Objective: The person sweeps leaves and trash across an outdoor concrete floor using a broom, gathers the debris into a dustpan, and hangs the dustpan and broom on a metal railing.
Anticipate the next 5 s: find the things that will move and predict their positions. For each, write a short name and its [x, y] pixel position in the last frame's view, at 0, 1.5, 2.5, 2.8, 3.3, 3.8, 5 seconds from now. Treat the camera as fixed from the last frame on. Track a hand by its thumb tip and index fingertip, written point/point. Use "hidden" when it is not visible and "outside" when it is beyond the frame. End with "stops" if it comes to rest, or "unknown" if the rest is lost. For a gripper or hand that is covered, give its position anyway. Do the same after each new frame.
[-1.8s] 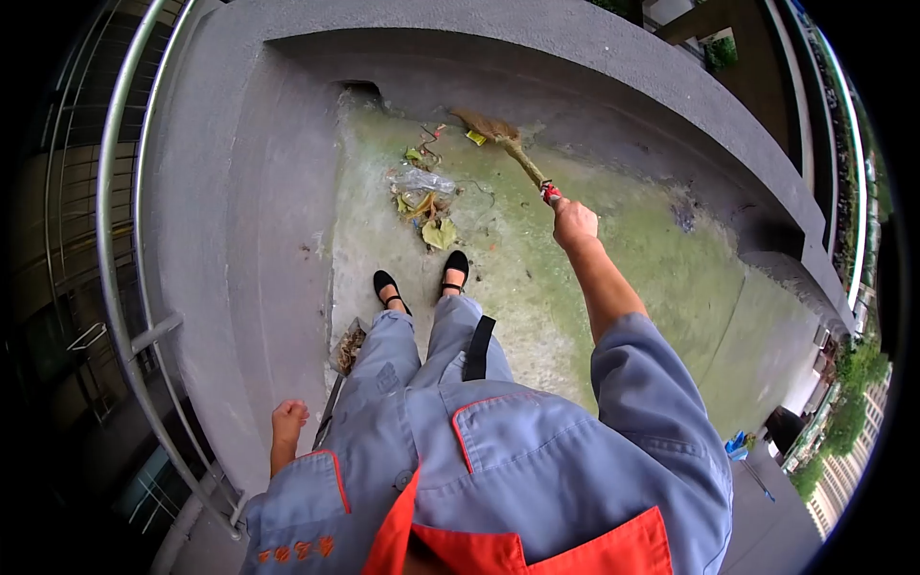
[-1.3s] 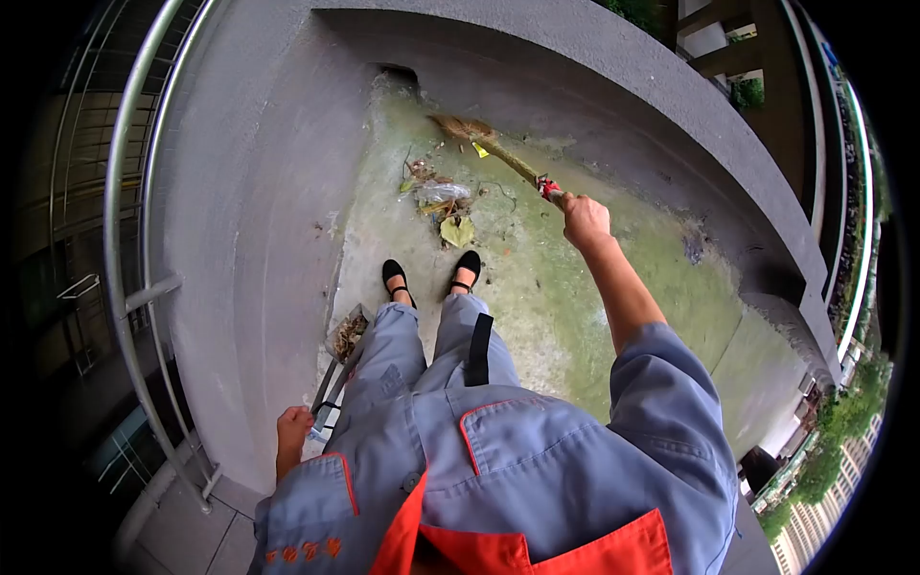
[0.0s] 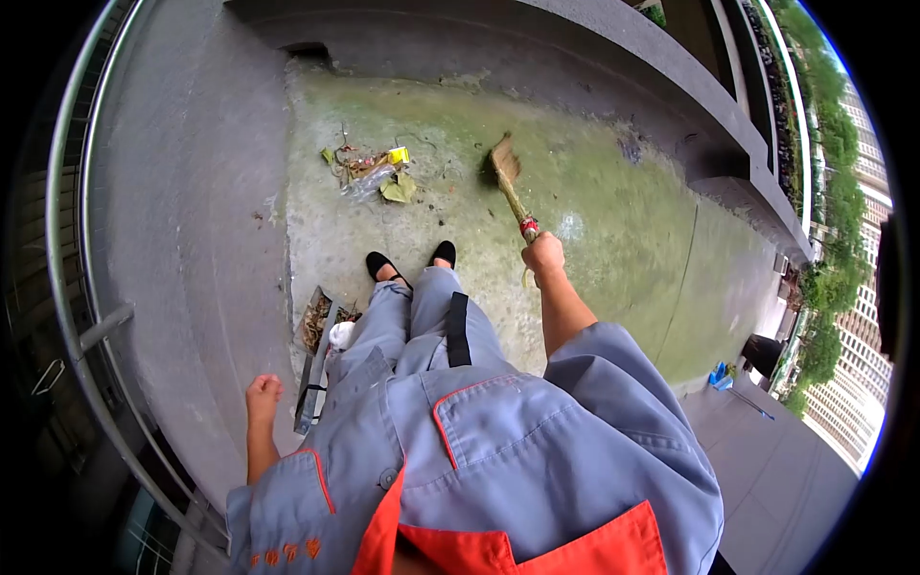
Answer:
straw broom: [515, 201] [553, 222] [492, 155] [412, 135] [403, 167] [437, 166] [395, 124]
long-handled dustpan with red bag: [322, 348] [322, 348] [322, 348] [322, 348] [322, 348] [345, 365] [444, 256]
pile of leaves and trash: [371, 172] [371, 172] [371, 172] [371, 172] [371, 172] [371, 172] [384, 194]
left hand: [274, 378]/[277, 379] [299, 382]/[302, 384] [402, 394]/[401, 395] [398, 447]/[400, 444] [302, 432]/[318, 431] [324, 429]/[333, 431] [431, 290]/[436, 290]
right hand: [532, 251]/[537, 245] [573, 275]/[574, 273] [550, 200]/[544, 194] [512, 155]/[505, 148] [522, 167]/[512, 156] [568, 184]/[557, 166] [467, 55]/[440, 64]

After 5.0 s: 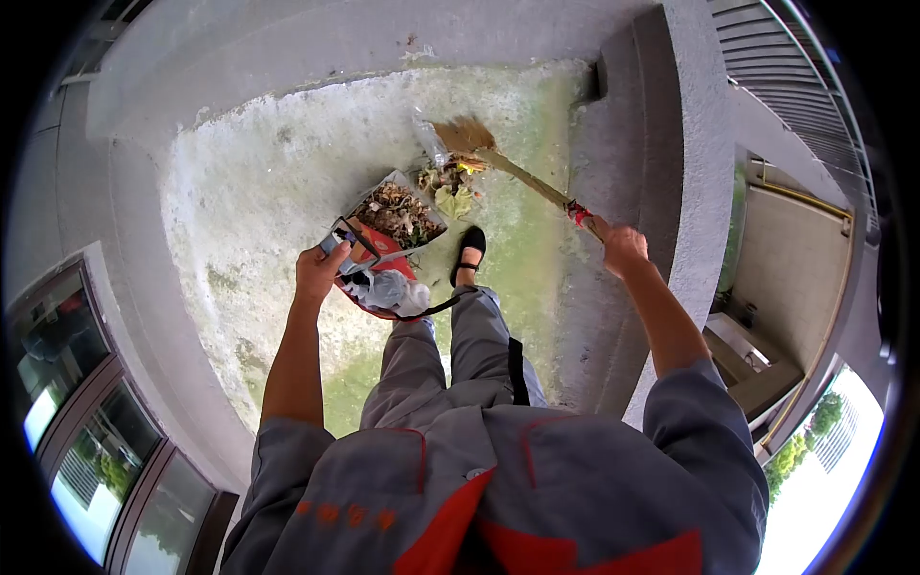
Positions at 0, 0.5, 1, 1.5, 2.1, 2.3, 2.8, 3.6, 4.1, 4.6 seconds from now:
straw broom: [529, 178] [525, 209] [466, 251] [435, 280] [354, 276] [353, 280] [494, 271] [452, 244] [417, 276] [409, 217]
long-handled dustpan with red bag: [385, 247] [389, 248] [387, 254] [367, 271] [350, 284] [352, 281] [355, 274] [351, 270] stops
pile of leaves and trash: [448, 175] [449, 178] [414, 215] [391, 221] [360, 224] [340, 234] [352, 237] [343, 245] [322, 244] [334, 243]
left hand: [345, 245]/[346, 251] [369, 240]/[360, 254] [371, 243]/[367, 247] [338, 297]/[340, 292] [319, 302]/[320, 305] [312, 307]/[316, 308] [316, 298]/[318, 299] [302, 267]/[301, 283] stops
right hand: [614, 248]/[601, 221] [560, 292]/[559, 271] [547, 319]/[534, 298] [546, 333]/[523, 307] [423, 286]/[415, 279] [457, 291]/[438, 281] [623, 358]/[603, 323] [532, 328]/[524, 300] [534, 330]/[512, 306] [477, 275]/[461, 246]

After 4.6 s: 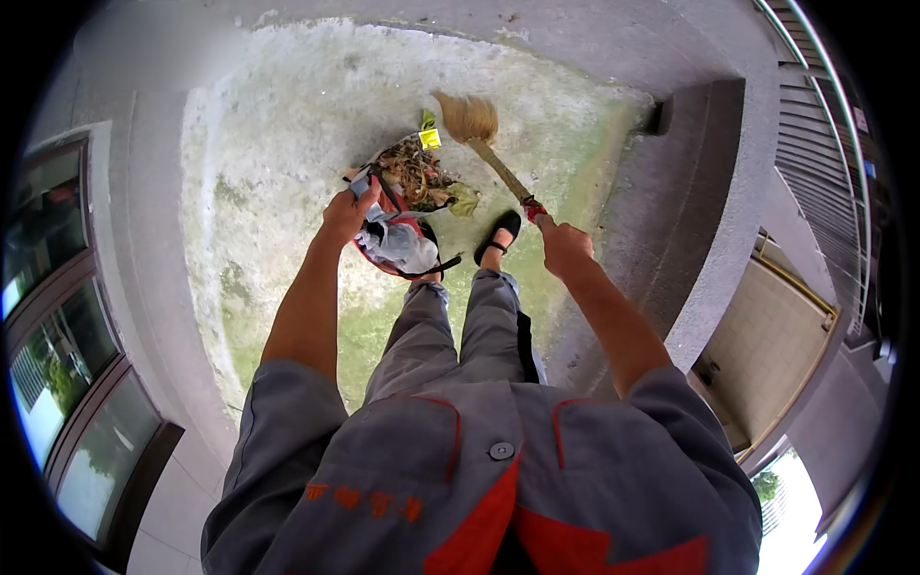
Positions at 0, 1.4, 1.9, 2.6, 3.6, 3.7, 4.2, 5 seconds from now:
straw broom: [506, 175] [524, 213] [513, 239] [438, 318] [464, 365] [466, 386] [570, 382] [564, 356]
long-handled dustpan with red bag: [397, 213] [363, 295] [369, 296] [361, 317] [324, 371] [323, 376] [307, 404] [323, 403]
pile of leaves and trash: [420, 175] [391, 247] [378, 263] [364, 279] [318, 329] [317, 332] [299, 372] [321, 379]
left hand: [378, 187]/[363, 208] [324, 311]/[329, 313] [337, 295]/[339, 309] [334, 316]/[340, 320] [278, 374]/[286, 378] [273, 376]/[281, 378] [256, 422]/[266, 422] [253, 431]/[260, 433]
right hand: [557, 251]/[548, 219] [607, 291]/[600, 262] [605, 306]/[597, 285] [525, 362]/[509, 346] [595, 463]/[582, 445] [604, 471]/[588, 456] [655, 494]/[655, 480] [617, 449]/[623, 432]

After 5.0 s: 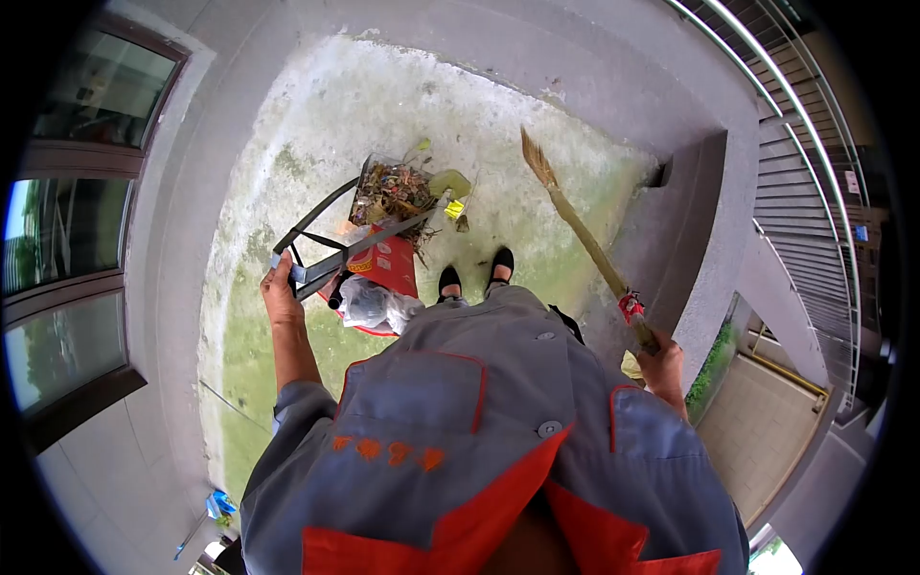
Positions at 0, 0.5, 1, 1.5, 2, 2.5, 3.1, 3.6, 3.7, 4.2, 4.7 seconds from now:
straw broom: [592, 247] [540, 213] [466, 254] [491, 227] [437, 138] [429, 228] [470, 234] [450, 252] [428, 269] [409, 264] [504, 225]
long-handled dustpan with red bag: [374, 247] [389, 248] [392, 251] [384, 256] [375, 255] [367, 258] [365, 274] [366, 284] [362, 284] [347, 284] [331, 265]
pile of leaves and trash: [400, 196] [405, 213] [393, 219] [387, 225] [374, 226] [359, 231] [359, 244] [367, 253] [361, 254] [350, 244] [328, 213]
left hand: [286, 254]/[291, 263] [353, 239]/[353, 253] [367, 243]/[366, 258] [367, 256]/[367, 270] [352, 262]/[357, 277] [350, 261]/[356, 271] [340, 281]/[346, 293] [343, 285]/[342, 301] [341, 284]/[342, 297] [307, 296]/[310, 302] [277, 287]/[281, 291]
right hand: [649, 352]/[651, 333] [591, 275]/[592, 264] [531, 300]/[528, 286] [592, 275]/[577, 256] [504, 158]/[496, 150] [509, 226]/[497, 222] [586, 246]/[567, 229] [506, 292]/[504, 284] [494, 297]/[490, 286] [520, 268]/[494, 256] [705, 316]/[687, 274]

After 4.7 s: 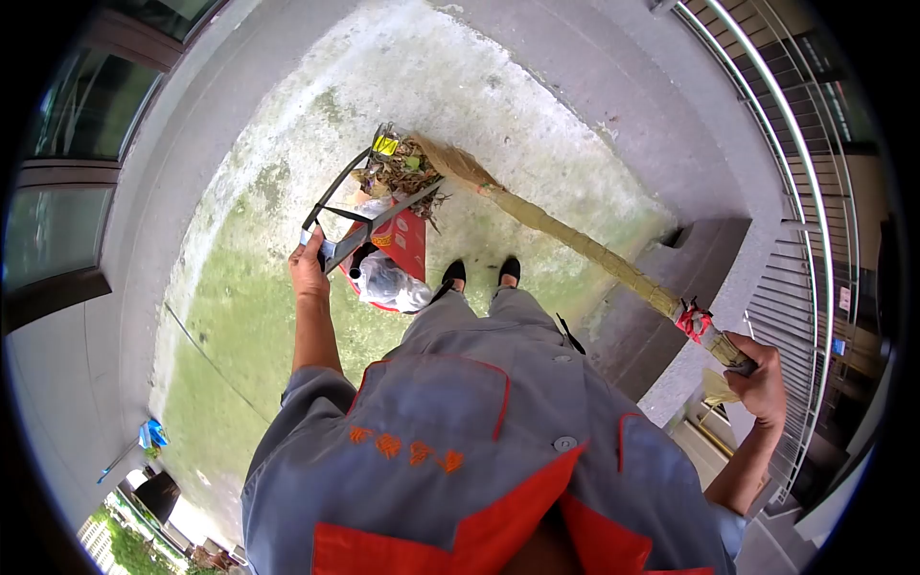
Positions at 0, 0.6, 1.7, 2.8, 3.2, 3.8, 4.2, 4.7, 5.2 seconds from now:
straw broom: [589, 249] [540, 182] [436, 200] [520, 235] [580, 237] [673, 288] [821, 287] [833, 293] [829, 341]
long-handled dustpan with red bag: [385, 227] [392, 250] [360, 274] [340, 260] [281, 255] [397, 267] [592, 176] [680, 42] [689, 44]
pile of leaves and trash: [401, 171] [398, 204] [359, 241] [347, 214] [302, 192] [397, 196] [623, 125] [733, 61] [741, 64]
left hand: [317, 231]/[319, 237] [331, 262]/[331, 269] [345, 277]/[350, 289] [289, 277]/[295, 284] [179, 271]/[184, 269] [161, 193]/[172, 187] outside unknown
right hand: [733, 377]/[730, 341] [630, 236]/[621, 217] [531, 226]/[521, 216] [640, 312]/[635, 287] [659, 321]/[657, 299] [680, 394]/[687, 379] [738, 404]/[747, 390] [770, 340]/[770, 342] [769, 359]/[767, 359]

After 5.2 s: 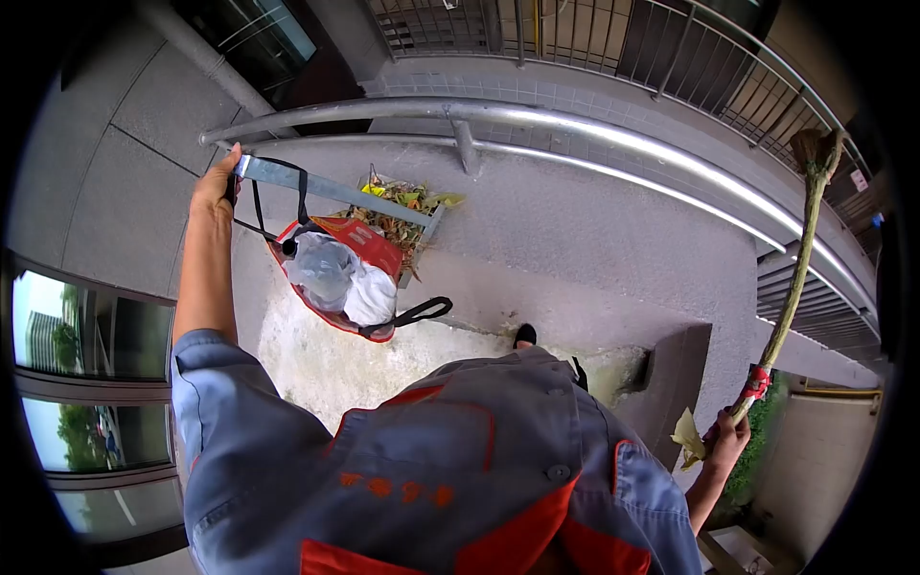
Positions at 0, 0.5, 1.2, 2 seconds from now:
straw broom: [795, 287] [774, 258] [743, 272] [637, 190]
long-handled dustpan with red bag: [349, 247] [353, 227] [357, 226] [338, 231]
left hand: [242, 140]/[239, 156] [253, 139]/[253, 154] [268, 123]/[267, 136] [235, 327]/[239, 327]
right hand: [725, 411]/[726, 411] [717, 403]/[719, 404] [691, 422]/[692, 420] [694, 373]/[698, 370]

